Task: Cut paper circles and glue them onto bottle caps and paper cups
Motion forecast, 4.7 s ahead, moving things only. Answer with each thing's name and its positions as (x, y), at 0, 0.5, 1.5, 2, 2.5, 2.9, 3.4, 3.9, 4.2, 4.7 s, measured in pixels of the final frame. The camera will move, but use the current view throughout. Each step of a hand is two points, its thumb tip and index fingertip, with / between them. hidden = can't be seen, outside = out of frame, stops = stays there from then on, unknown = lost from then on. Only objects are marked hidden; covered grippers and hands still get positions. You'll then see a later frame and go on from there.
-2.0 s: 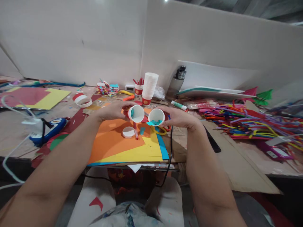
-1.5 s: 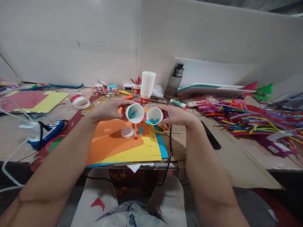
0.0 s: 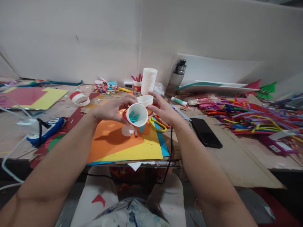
red and white paper cup: (136, 115) (132, 104) (133, 103) (133, 104) (134, 106) (137, 109) (139, 112) (134, 104) (134, 104) (136, 106)
red and white paper cup: (145, 102) (140, 93) (140, 93) (140, 94) (141, 93) (144, 94) (144, 96) (137, 90) (137, 90) (142, 92)
teal paper strip: hidden hidden hidden hidden hidden hidden hidden hidden (148, 126) (150, 140)
left hand: (132, 125)/(140, 108) (130, 115)/(133, 97) (131, 115)/(134, 97) (132, 116)/(135, 98) (132, 116)/(137, 98) (138, 118)/(142, 102) (140, 119)/(144, 104) (134, 113)/(135, 98) (133, 113)/(135, 97) (135, 116)/(138, 99)
right hand: (147, 107)/(145, 93) (149, 115)/(146, 117) (149, 129)/(143, 128) (151, 124)/(144, 124) (150, 109)/(148, 111) (145, 107)/(140, 106) (147, 108)/(144, 110) (152, 110)/(151, 112) (152, 123)/(150, 125) (147, 110)/(145, 110)

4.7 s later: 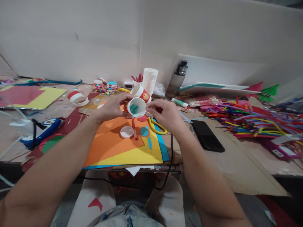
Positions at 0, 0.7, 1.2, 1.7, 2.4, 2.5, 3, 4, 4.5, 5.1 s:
red and white paper cup: (135, 108) (138, 113) (138, 112) (136, 107) (139, 117) (139, 117) (141, 112) (136, 114) (141, 126) (141, 126)
red and white paper cup: (142, 93) (145, 97) (144, 97) (140, 93) (146, 102) (146, 102) (153, 99) (152, 100) (145, 102) (144, 102)
teal paper strip: hidden hidden (143, 112) (149, 136) (152, 140) stops
left hand: (134, 118)/(138, 100) (138, 122)/(143, 105) (137, 121)/(141, 105) (134, 117)/(137, 101) (134, 118)/(143, 109) (134, 118)/(144, 110) (138, 120)/(143, 102) (132, 124)/(141, 104) (135, 132)/(145, 117) (137, 134)/(147, 118)
right hand: (147, 111)/(145, 112) (143, 112)/(140, 114) (144, 110)/(145, 112) (152, 138)/(148, 136) (159, 102)/(153, 96) (158, 103)/(151, 96) (157, 106)/(152, 107) (160, 107)/(149, 107) (153, 108)/(147, 111) (148, 101)/(144, 106)

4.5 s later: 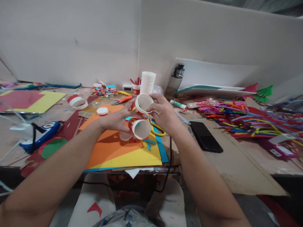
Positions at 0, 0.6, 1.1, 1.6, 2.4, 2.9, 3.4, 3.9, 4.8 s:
red and white paper cup: (140, 128) (140, 128) (141, 127) (143, 121) (140, 116) (141, 118) (143, 115) (128, 96) (136, 108)
red and white paper cup: (143, 104) (142, 105) (141, 104) (139, 95) (151, 99) (149, 100) (155, 95) (141, 110) hidden
left hand: (134, 134)/(144, 119) (136, 136)/(146, 120) (137, 136)/(146, 120) (138, 129)/(142, 111) (140, 122)/(144, 105) (141, 124)/(146, 109) (140, 126)/(146, 106) (133, 107)/(132, 89) (141, 117)/(138, 100)
right hand: (151, 110)/(145, 113) (146, 104)/(143, 108) (145, 107)/(141, 107) (142, 107)/(141, 86) (155, 104)/(152, 90) (155, 102)/(146, 96) (155, 101)/(162, 84) (139, 118)/(140, 102) (149, 108)/(145, 99)

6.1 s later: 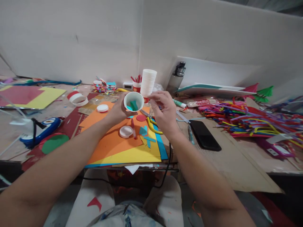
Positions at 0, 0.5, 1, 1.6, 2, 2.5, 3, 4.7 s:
red and white paper cup: (134, 103) (132, 103) (131, 103) (134, 105) (133, 103) (143, 97) (148, 95) hidden
right hand: (152, 99)/(148, 98) (162, 93)/(159, 92) (153, 99)/(151, 98) (149, 102)/(145, 102) (147, 109)/(143, 97) (139, 111)/(144, 98) (143, 109)/(150, 99) (147, 108)/(148, 100)

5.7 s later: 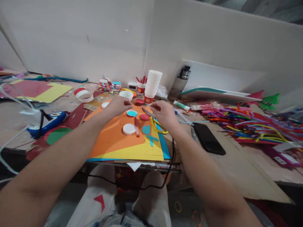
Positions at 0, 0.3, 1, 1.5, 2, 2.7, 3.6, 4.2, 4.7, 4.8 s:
white cap with teal paper circle: (132, 113) (133, 113) (132, 109) (140, 110) (144, 106) (140, 110) (141, 115) (135, 113) (135, 115) (135, 116)
teal paper strip: (148, 129) (148, 129) (148, 129) (148, 129) (148, 130) (150, 123) (148, 123) (149, 122) stops
left hand: (133, 107)/(131, 109) (132, 114)/(131, 114) (128, 111)/(127, 112) (137, 113)/(136, 112) (143, 110)/(138, 108) (137, 113)/(139, 107) (140, 114)/(142, 109) (134, 110)/(136, 109) (146, 117)/(139, 117) (147, 119)/(138, 118)
right hand: (151, 108)/(150, 109) (151, 109)/(149, 109) (150, 124)/(148, 121) (149, 132)/(146, 126) (149, 132)/(146, 125) (150, 118)/(149, 118) (149, 118)/(147, 119) (151, 117)/(149, 117) stops

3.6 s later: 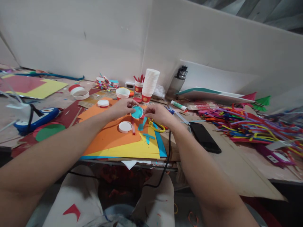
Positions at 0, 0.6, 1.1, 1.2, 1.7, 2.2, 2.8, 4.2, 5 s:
white cap with teal paper circle: (137, 112) (131, 110) (131, 112) (131, 113) stops
red paper circle: (141, 115) (141, 115) (141, 115) (142, 116) (142, 107) (146, 112) (145, 106) (148, 101) (137, 94)
teal paper strip: (144, 121) (146, 119) (148, 119) (147, 120) (148, 113) (149, 107) (144, 97) (147, 96) (140, 100)
blue hot glue gun: (171, 112) (171, 112) (171, 112) (171, 112) (171, 112) (171, 112) (171, 112) (167, 91) (163, 90)
left hand: (136, 112)/(139, 107) (131, 108)/(133, 107) (143, 115)/(136, 115) (144, 117)/(135, 116) (142, 106)/(140, 104) (147, 109)/(147, 107) (146, 102)/(146, 103) (147, 100)/(142, 99) (137, 101)/(136, 101)
right hand: (145, 116)/(144, 117) (148, 115)/(146, 115) (148, 114)/(147, 115) (148, 115)/(146, 116) (149, 107)/(147, 107) (152, 101)/(150, 102) (169, 99)/(169, 102) (152, 101)/(156, 99) (154, 97)/(157, 96)

